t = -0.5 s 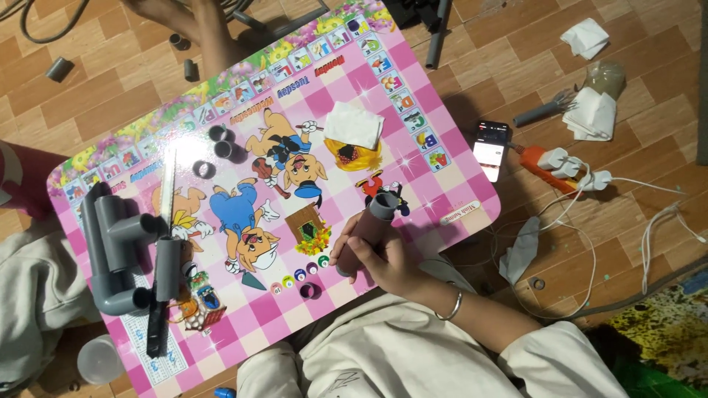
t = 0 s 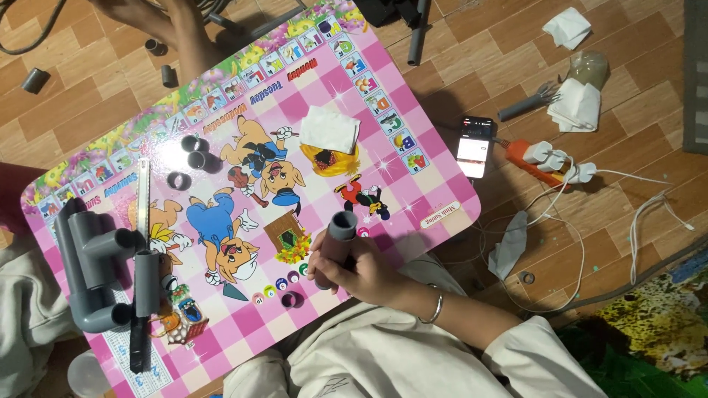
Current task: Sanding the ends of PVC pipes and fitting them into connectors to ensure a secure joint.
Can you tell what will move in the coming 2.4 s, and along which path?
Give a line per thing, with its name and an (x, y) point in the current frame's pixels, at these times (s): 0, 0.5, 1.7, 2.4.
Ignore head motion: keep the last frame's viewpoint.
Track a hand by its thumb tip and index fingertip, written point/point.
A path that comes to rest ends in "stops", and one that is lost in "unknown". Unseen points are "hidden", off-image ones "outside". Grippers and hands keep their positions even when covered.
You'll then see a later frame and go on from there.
gray PVC pipe: (335, 250) (293, 282) (284, 284) (283, 289)
small gray PVC ring: (291, 300) hidden (315, 280) (308, 245)
right hand: (317, 261)/(314, 254) (303, 278)/(291, 254) (315, 296)/(316, 260) (319, 251)/(313, 228)

